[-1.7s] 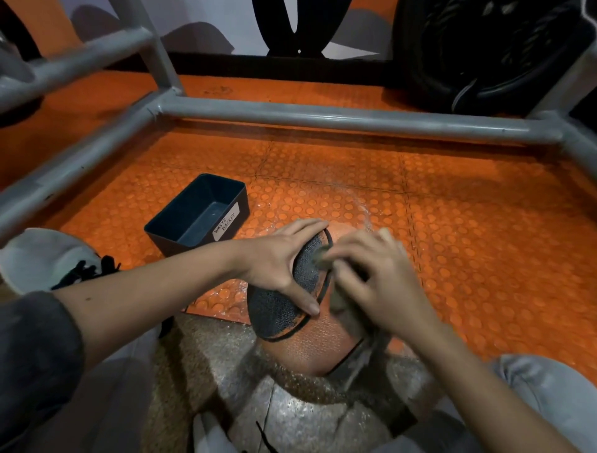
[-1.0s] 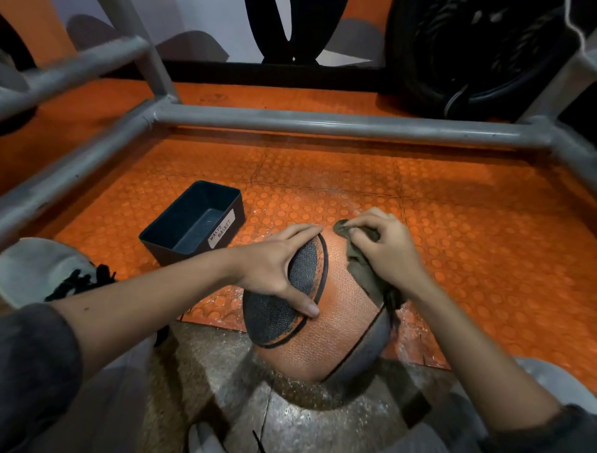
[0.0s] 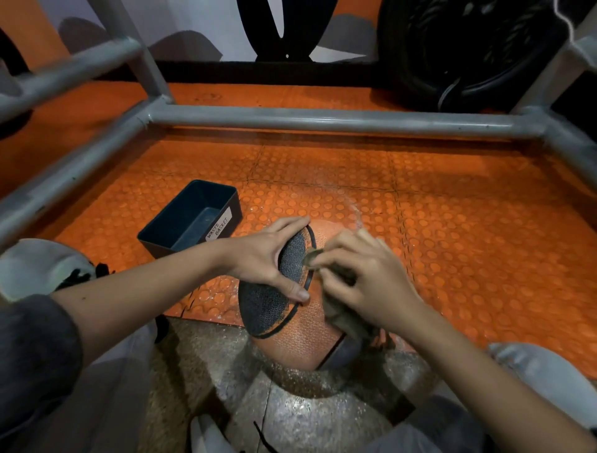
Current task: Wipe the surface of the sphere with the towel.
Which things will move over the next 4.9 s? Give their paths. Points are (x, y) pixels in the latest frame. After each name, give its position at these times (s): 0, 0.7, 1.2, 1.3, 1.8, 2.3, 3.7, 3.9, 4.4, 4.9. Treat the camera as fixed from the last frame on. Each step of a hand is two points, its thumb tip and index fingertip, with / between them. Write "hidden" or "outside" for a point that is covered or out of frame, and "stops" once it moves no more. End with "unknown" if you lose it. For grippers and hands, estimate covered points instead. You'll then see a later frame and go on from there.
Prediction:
orange and gray medicine ball: (311, 295) (313, 296) (312, 299) (313, 298) (312, 299) (311, 292) (310, 285) (311, 284) (310, 288) (315, 278)
olive green towel: (343, 301) (368, 252) (368, 260) (370, 261) (367, 268) (374, 263) (336, 286) (376, 261) (327, 290) (355, 249)
left hand: (307, 294)/(311, 213) (306, 300)/(314, 214) (304, 306)/(317, 216) (305, 302)/(318, 215) (308, 300)/(314, 214) (311, 300)/(305, 217) (318, 279)/(303, 209) (317, 276)/(302, 207) (314, 282)/(294, 209) (313, 264)/(284, 226)
right hand: (321, 266)/(310, 265) (339, 215)/(333, 216) (338, 221)/(330, 220) (342, 220)/(335, 219) (342, 222)/(333, 224) (353, 221)/(344, 220) (319, 240)/(309, 241) (357, 216)/(347, 214) (309, 252)/(302, 251) (333, 208)/(326, 207)

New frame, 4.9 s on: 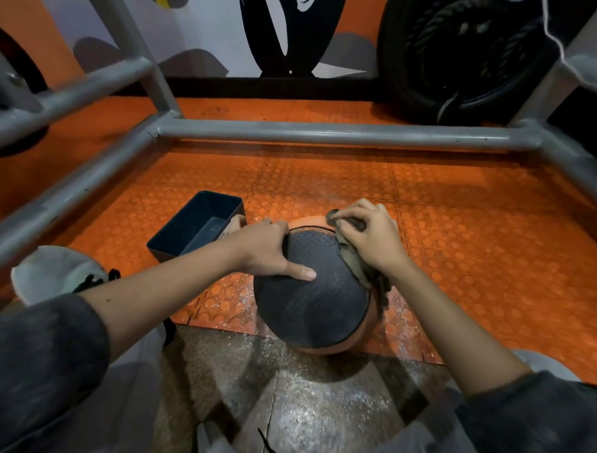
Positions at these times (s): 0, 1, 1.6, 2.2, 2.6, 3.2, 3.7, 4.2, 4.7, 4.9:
orange and gray medicine ball: (319, 285) (327, 288) (335, 290) (318, 280) (316, 285) (314, 310) (311, 326) stops
olive green towel: (357, 258) (350, 288) (388, 270) (329, 272) (299, 270) (285, 271) (270, 281) (254, 281) (261, 280) (264, 282)
left hand: (317, 271)/(289, 236) (338, 281)/(314, 220) (343, 289)/(326, 225) (335, 260)/(318, 220) (298, 250)/(307, 225) (303, 243)/(320, 226) (298, 247)/(303, 247) (283, 248)/(288, 246) (290, 246)/(295, 246) (299, 246)/(302, 246)
right hand: (336, 218)/(328, 217) (333, 247)/(326, 246) (367, 223)/(360, 215) (345, 238)/(324, 215) (328, 226)/(312, 213) (311, 282)/(318, 224) (303, 320)/(306, 240) (306, 335)/(304, 247) (299, 331)/(305, 244) (296, 325)/(305, 241)

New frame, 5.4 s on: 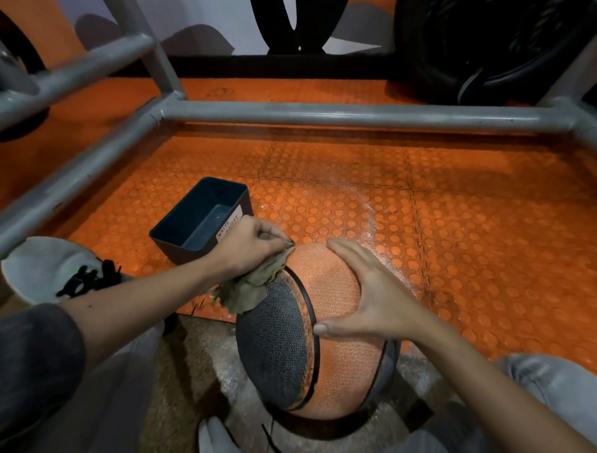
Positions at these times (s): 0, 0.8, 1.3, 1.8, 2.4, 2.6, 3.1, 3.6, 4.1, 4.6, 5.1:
orange and gray medicine ball: (318, 332) (319, 320) (319, 316) (314, 302) (301, 291) (298, 296) (302, 281) (305, 279) (307, 284) (309, 282) (305, 287)
olive green towel: (253, 279) (282, 288) (276, 280) (275, 261) (264, 259) (258, 268) (263, 255) (267, 280) (270, 277) (267, 264) (257, 261)
left hand: (285, 242)/(287, 246) (323, 246)/(327, 245) (311, 234)/(312, 236) (306, 218)/(310, 219) (297, 219)/(302, 217) (290, 226)/(295, 225) (293, 211)/(297, 208) (307, 251)/(312, 244) (305, 237)/(309, 236) (294, 220)/(297, 219) (287, 216)/(290, 216)
right hand: (314, 332)/(320, 235) (304, 304)/(328, 227) (304, 287)/(331, 226) (327, 336)/(324, 229) (299, 301)/(309, 212) (289, 309)/(303, 216) (291, 274)/(311, 207) (295, 270)/(301, 206) (303, 275)/(310, 209) (306, 271)/(314, 210) (303, 284)/(308, 216)

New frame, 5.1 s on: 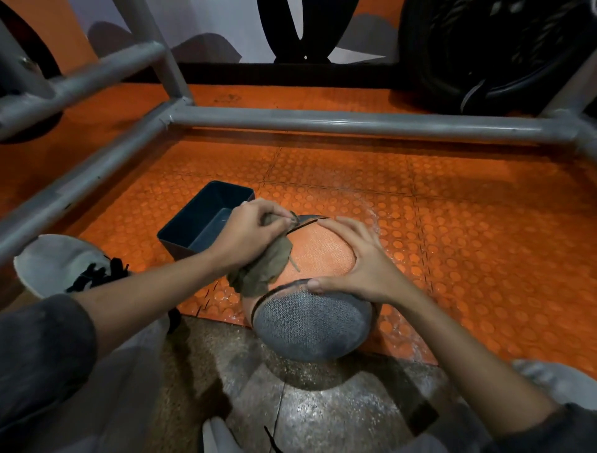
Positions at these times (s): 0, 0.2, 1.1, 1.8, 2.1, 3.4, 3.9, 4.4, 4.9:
olive green towel: (264, 262) (281, 279) (260, 262) (274, 275) (274, 274) (275, 286) (266, 291) (257, 267) (264, 269)
left hand: (294, 220)/(298, 220) (314, 243)/(318, 241) (289, 220)/(292, 220) (314, 239)/(316, 237) (313, 235)/(315, 233) (318, 253)/(320, 252) (311, 256)/(313, 254) (280, 218)/(283, 219) (289, 219)/(285, 222)
right hand: (309, 285)/(314, 220) (304, 269)/(313, 212) (315, 290)/(322, 222) (310, 286)/(315, 219) (300, 285)/(306, 218) (306, 284)/(306, 216) (302, 287)/(306, 217) (304, 291)/(316, 222) (324, 291)/(337, 217)

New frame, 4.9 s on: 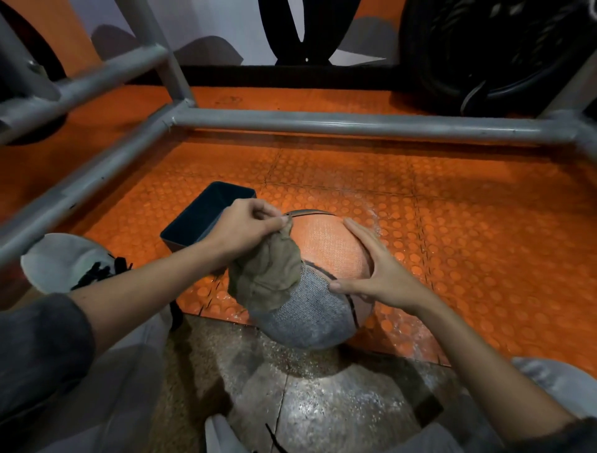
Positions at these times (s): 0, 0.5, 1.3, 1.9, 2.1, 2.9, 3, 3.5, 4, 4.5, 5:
orange and gray medicine ball: (306, 279) (310, 280) (315, 289) (321, 288) (323, 289) (326, 297) (325, 296) (324, 296) (319, 287) (310, 280) (312, 281)
olive green towel: (266, 267) (305, 271) (340, 265) (353, 272) (374, 267) (387, 265) (378, 268) (368, 274) (341, 280) (338, 271) (346, 273)
left hand: (291, 218)/(287, 221) (293, 232)/(309, 204) (324, 301)/(318, 215) (334, 301)/(322, 215) (341, 304)/(326, 213) (346, 321)/(334, 221) (345, 320)/(334, 220) (344, 317)/(334, 219) (337, 288)/(314, 209) (325, 275)/(292, 207) (326, 280)/(294, 208)
right hand: (325, 288)/(338, 217) (303, 254)/(336, 227) (327, 252)/(325, 240) (347, 239)/(337, 241) (358, 224)/(353, 231) (367, 223)/(362, 229) (355, 222)/(353, 229) (354, 234)/(349, 237) (335, 251)/(326, 247) (333, 235)/(325, 229) (343, 236)/(334, 230)

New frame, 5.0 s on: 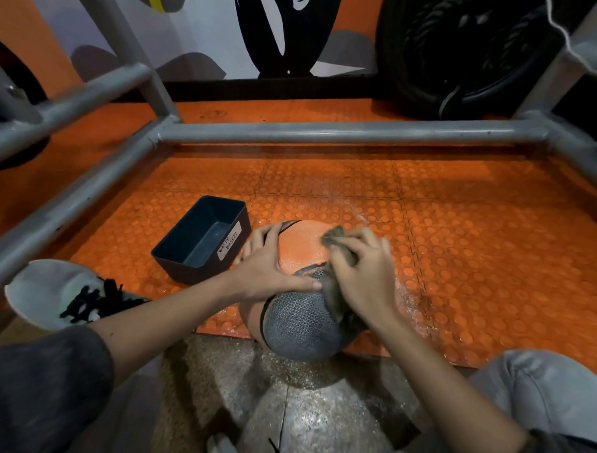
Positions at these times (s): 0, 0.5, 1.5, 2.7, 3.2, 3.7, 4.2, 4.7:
orange and gray medicine ball: (307, 290) (309, 292) (313, 306) (318, 310) (316, 309) (318, 306) (313, 302) (312, 300)
olive green towel: (340, 280) (344, 274) (373, 283) (350, 279) (330, 280) (325, 274) (379, 291) (319, 262)
left hand: (321, 289)/(285, 219) (317, 293)/(290, 218) (309, 335)/(319, 234) (320, 347)/(328, 239) (318, 339)/(318, 235) (333, 333)/(318, 230) (315, 323)/(300, 227) (328, 308)/(299, 225)
right hand: (334, 244)/(326, 239) (337, 230)/(332, 232) (359, 242)/(351, 250) (327, 236)/(320, 240) (320, 260)/(311, 251) (320, 267)/(313, 261) (360, 255)/(360, 244) (318, 274)/(300, 241)

